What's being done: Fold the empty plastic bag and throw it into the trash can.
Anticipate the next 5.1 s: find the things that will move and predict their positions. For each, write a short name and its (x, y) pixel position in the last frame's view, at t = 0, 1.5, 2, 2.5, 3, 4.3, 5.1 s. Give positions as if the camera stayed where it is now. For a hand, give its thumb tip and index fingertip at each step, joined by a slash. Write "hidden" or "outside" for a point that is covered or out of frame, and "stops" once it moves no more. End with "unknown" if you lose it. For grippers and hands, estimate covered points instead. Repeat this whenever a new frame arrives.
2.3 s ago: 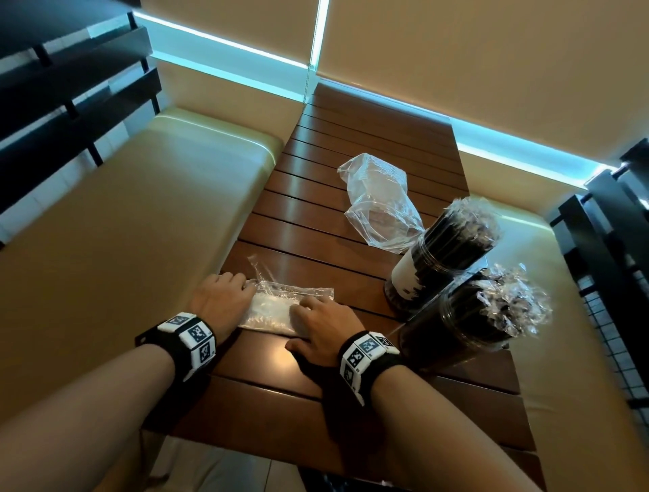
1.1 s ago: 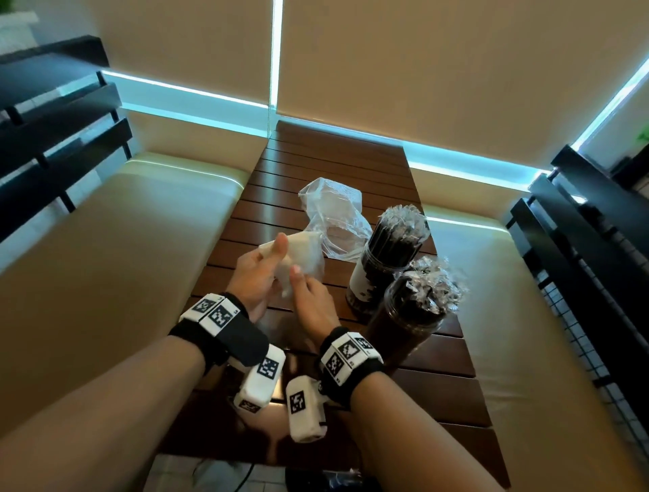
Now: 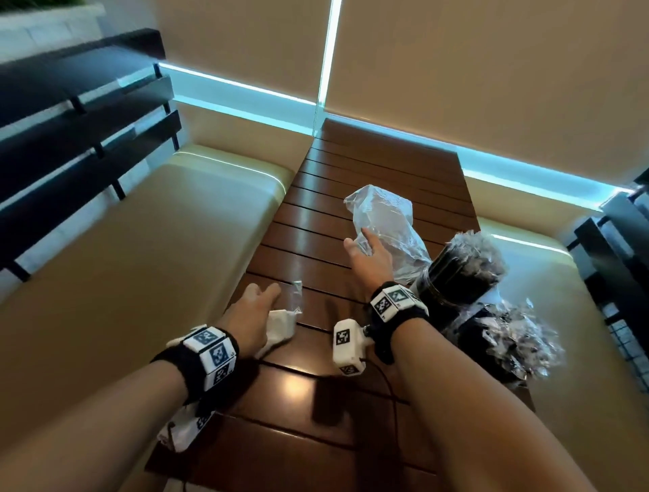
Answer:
small folded plastic bag: (280, 324) (263, 392) (272, 405) (272, 425) (269, 409) (247, 398) (242, 416)
clear zip plastic bag: (388, 229) (324, 338) (311, 318) (309, 326) (318, 327) (311, 330) (318, 355)
left hand: (263, 327)/(273, 307) (288, 343)/(280, 341) (304, 370)/(299, 344) (310, 392)/(324, 367) (300, 367)/(291, 357) (268, 337)/(258, 359) (268, 372)/(279, 363)
right hand: (347, 239)/(361, 227) (299, 382)/(306, 363) (369, 411)/(386, 379) (371, 373)/(372, 371) (347, 440)/(333, 388) (359, 325)/(363, 331) (325, 426)/(330, 380)

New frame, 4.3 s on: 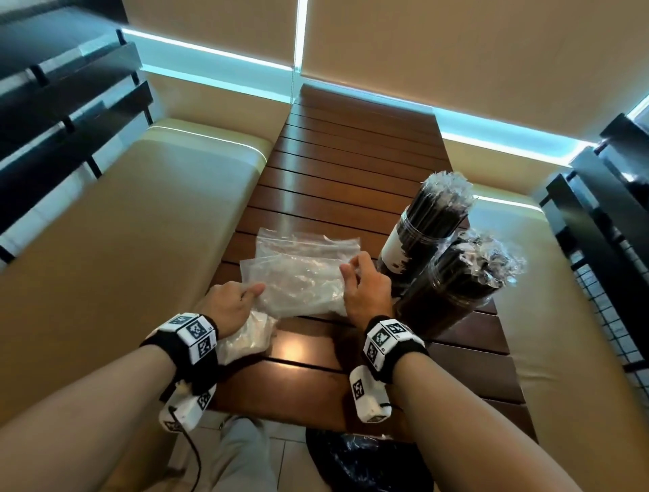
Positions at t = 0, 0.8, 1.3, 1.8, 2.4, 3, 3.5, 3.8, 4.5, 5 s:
small folded plastic bag: (246, 338) (244, 353) (243, 349) (250, 337) (241, 358) (254, 337) (261, 354) (259, 367) (275, 314) (306, 284)
clear zip plastic bag: (301, 276) (310, 298) (312, 291) (310, 296) (311, 290) (301, 305) (303, 305) (298, 303) (300, 279) (323, 236)
left hand: (262, 283)/(254, 306) (264, 314)/(274, 307) (268, 303)/(265, 308) (264, 303)/(258, 283) (264, 318)/(272, 300) (247, 287)/(249, 291) (286, 320)/(288, 303) (283, 311)/(298, 288) (272, 262)/(279, 273) (333, 242)/(330, 243)
right hand: (344, 263)/(349, 270) (320, 354)/(322, 318) (336, 320)/(345, 320) (357, 328)/(344, 314) (346, 322)/(336, 303) (342, 298)/(350, 293) (314, 324)/(311, 299) (320, 319)/(315, 302) (313, 297)/(315, 298) (325, 272)/(320, 271)

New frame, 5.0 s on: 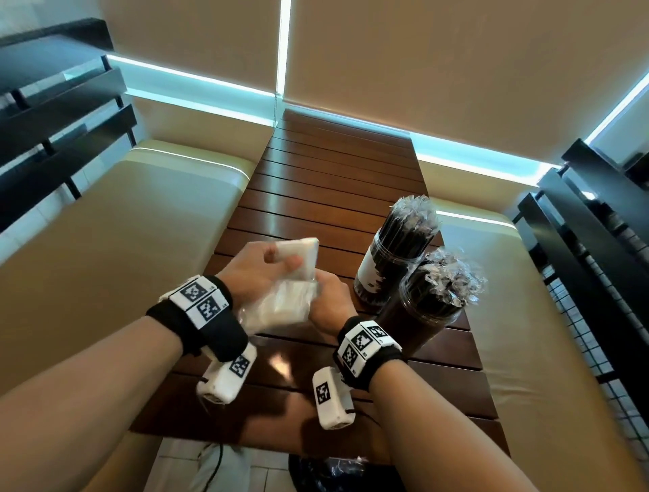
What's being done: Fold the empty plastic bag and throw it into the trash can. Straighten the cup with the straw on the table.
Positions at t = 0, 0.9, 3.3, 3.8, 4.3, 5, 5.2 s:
clear zip plastic bag: (297, 259) (311, 252) hidden hidden hidden hidden hidden
left hand: (305, 265)/(303, 266) (307, 249)/(297, 259) unknown
right hand: (300, 293)/(296, 293) (310, 256)/(305, 240) unknown

